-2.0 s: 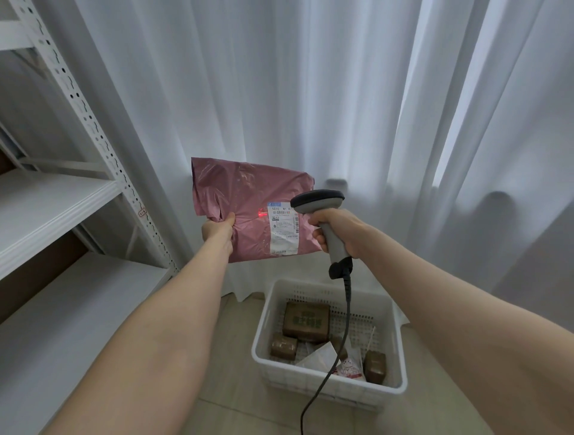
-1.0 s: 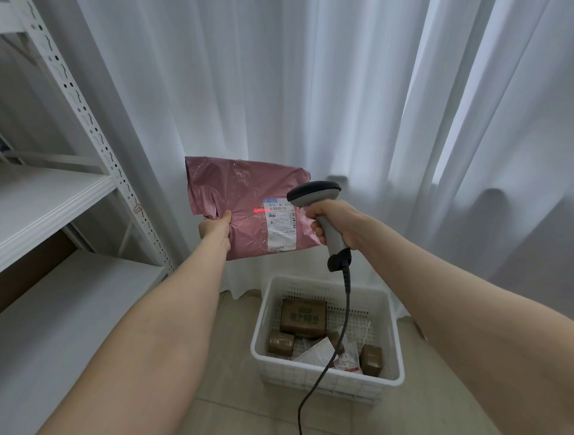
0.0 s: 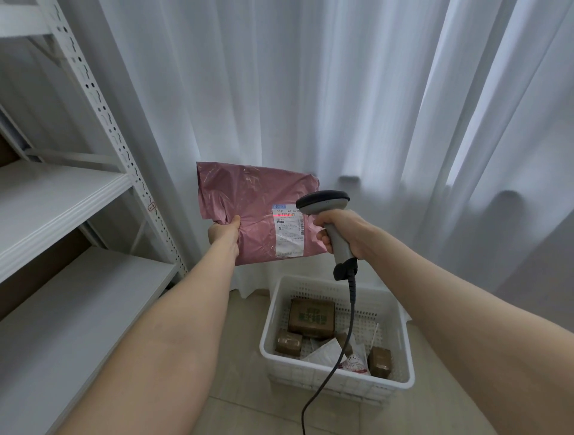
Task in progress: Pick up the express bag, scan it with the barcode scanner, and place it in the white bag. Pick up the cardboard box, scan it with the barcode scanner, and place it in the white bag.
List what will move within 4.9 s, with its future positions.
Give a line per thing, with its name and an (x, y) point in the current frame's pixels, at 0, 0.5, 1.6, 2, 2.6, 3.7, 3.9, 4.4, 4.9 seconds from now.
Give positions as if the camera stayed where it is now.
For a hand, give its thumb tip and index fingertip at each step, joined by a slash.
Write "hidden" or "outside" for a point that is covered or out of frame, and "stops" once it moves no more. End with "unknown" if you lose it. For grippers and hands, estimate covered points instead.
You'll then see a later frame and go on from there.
pink express bag: (261, 213) (225, 290) outside outside outside hidden hidden hidden hidden
gray barcode scanner: (331, 220) (327, 272) outside outside outside (378, 312) (381, 303) (374, 308) (357, 337)
left hand: (237, 215)/(221, 224) (169, 287)/(159, 299) outside unknown
right hand: (316, 226)/(315, 226) (306, 280)/(313, 277) outside outside outside (362, 305)/(361, 308) (367, 296)/(366, 299) (363, 305)/(362, 308) (349, 334)/(349, 340)

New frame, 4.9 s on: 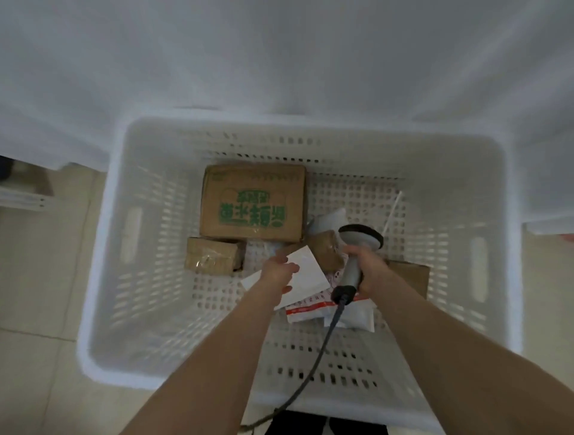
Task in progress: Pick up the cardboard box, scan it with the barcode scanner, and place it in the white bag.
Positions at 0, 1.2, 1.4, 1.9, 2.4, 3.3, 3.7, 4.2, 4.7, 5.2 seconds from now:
gray barcode scanner: (356, 253) (346, 242) (370, 226) hidden hidden hidden hidden hidden hidden hidden
small cardboard box with white label: (321, 252) (266, 245) (251, 231) hidden hidden hidden hidden hidden hidden hidden
left hand: (298, 268)/(289, 261) (259, 249)/(250, 236) (233, 241)/(229, 219) unknown
right hand: (336, 249)/(337, 256) (310, 267)/(312, 248) (296, 244)/(303, 223) unknown

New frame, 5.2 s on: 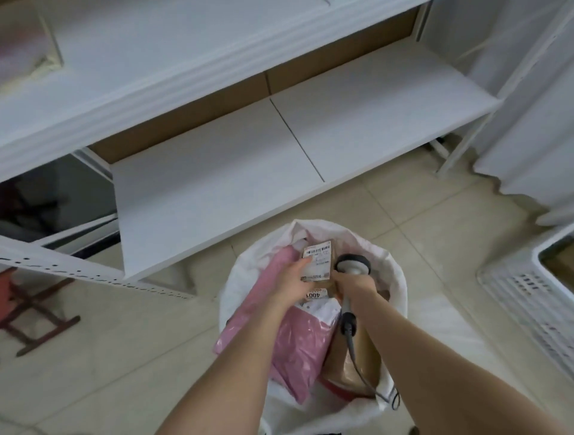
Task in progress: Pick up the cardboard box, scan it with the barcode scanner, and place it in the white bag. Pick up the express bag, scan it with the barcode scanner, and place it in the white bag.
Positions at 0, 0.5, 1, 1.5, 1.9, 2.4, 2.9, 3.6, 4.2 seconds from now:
gray barcode scanner: (352, 280) (361, 268) outside outside outside outside outside outside outside
small cardboard box with white label: (318, 268) (314, 266) (306, 254) (306, 254) hidden hidden hidden hidden hidden
flat white express envelope: outside outside outside outside outside outside outside (572, 318) outside
left hand: (311, 283)/(312, 257) (311, 283)/(317, 277) (496, 233)/(490, 221) outside outside outside outside outside outside
right hand: (331, 273)/(339, 282) (344, 273)/(346, 277) (571, 267)/outside outside outside outside outside outside outside

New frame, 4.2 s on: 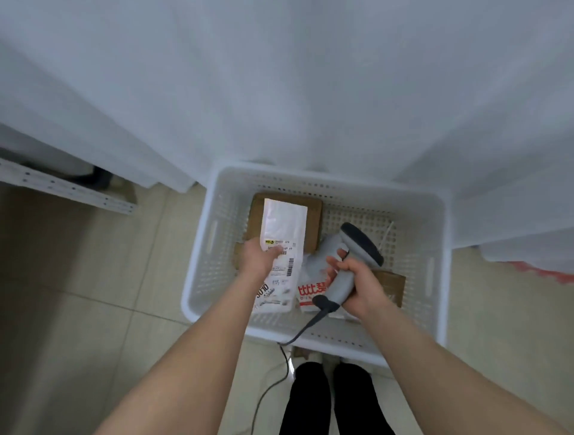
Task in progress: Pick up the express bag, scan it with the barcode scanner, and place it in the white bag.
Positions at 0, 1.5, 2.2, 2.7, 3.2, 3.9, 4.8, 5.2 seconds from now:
gray barcode scanner: (350, 262) hidden hidden hidden hidden hidden hidden outside
flat white express envelope: (280, 256) hidden hidden hidden hidden hidden outside outside

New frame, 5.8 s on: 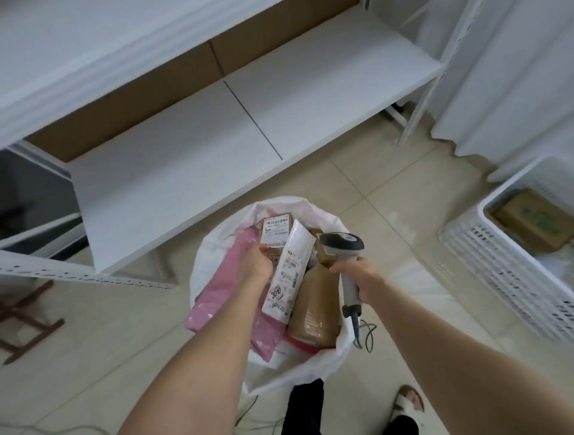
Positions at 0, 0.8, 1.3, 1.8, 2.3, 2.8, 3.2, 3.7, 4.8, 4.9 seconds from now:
gray barcode scanner: (345, 262) (347, 232) (367, 190) (295, 222) (239, 239) (329, 224) (333, 236) (354, 173) (349, 188) (350, 186)
large white woven sack: (274, 296) (281, 277) (289, 261) (307, 258) (284, 253) (289, 260) (290, 263) (272, 237) (270, 254) (269, 250)
left hand: (260, 254)/(266, 248) (215, 239)/(209, 243) (203, 235)/(199, 236) (214, 232)/(214, 235) (206, 215)/(206, 214) (211, 229)/(208, 223) (219, 254)/(218, 253) (193, 220)/(191, 222) (200, 182)/(201, 167) (201, 192)/(203, 180)
right hand: (330, 271)/(337, 267) (338, 245)/(338, 242) (356, 208)/(357, 202) (295, 231)/(304, 228) (238, 256)/(240, 249) (327, 237)/(330, 236) (326, 251)/(328, 251) (338, 192)/(342, 184) (338, 200)/(340, 195) (338, 197)/(342, 191)

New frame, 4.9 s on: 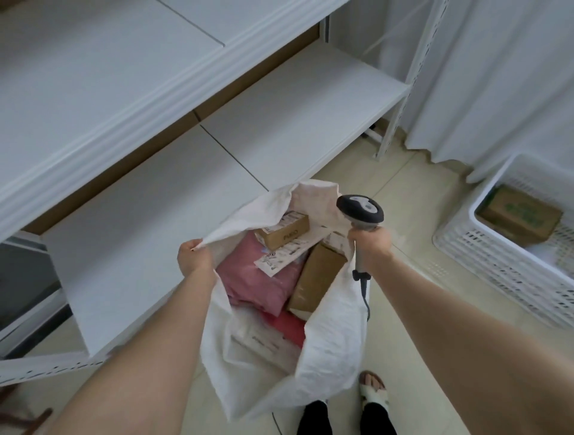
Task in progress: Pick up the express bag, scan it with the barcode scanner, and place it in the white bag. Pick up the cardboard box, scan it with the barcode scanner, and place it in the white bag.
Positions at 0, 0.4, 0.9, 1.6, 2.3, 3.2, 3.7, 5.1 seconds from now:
gray barcode scanner: (361, 224) (366, 269) (350, 272) (346, 249) (350, 284) outside outside (573, 229)
large white woven sack: (285, 300) (301, 323) (278, 300) (273, 294) (304, 303) (337, 272) (337, 272) hidden
cardboard box with green print: (520, 215) (520, 215) (520, 215) (520, 215) (520, 215) (520, 215) (520, 215) (533, 209)
left hand: (204, 253)/(204, 240) (259, 322)/(226, 338) (280, 341)/(270, 349) (326, 351)/(318, 338) (283, 355)/(281, 327) (504, 202)/(494, 191) outside (522, 203)/(494, 196)
right hand: (351, 237)/(354, 230) (359, 280)/(365, 278) (341, 288)/(345, 284) (334, 265)/(340, 258) (346, 299)/(350, 296) outside outside (560, 225)/(558, 227)

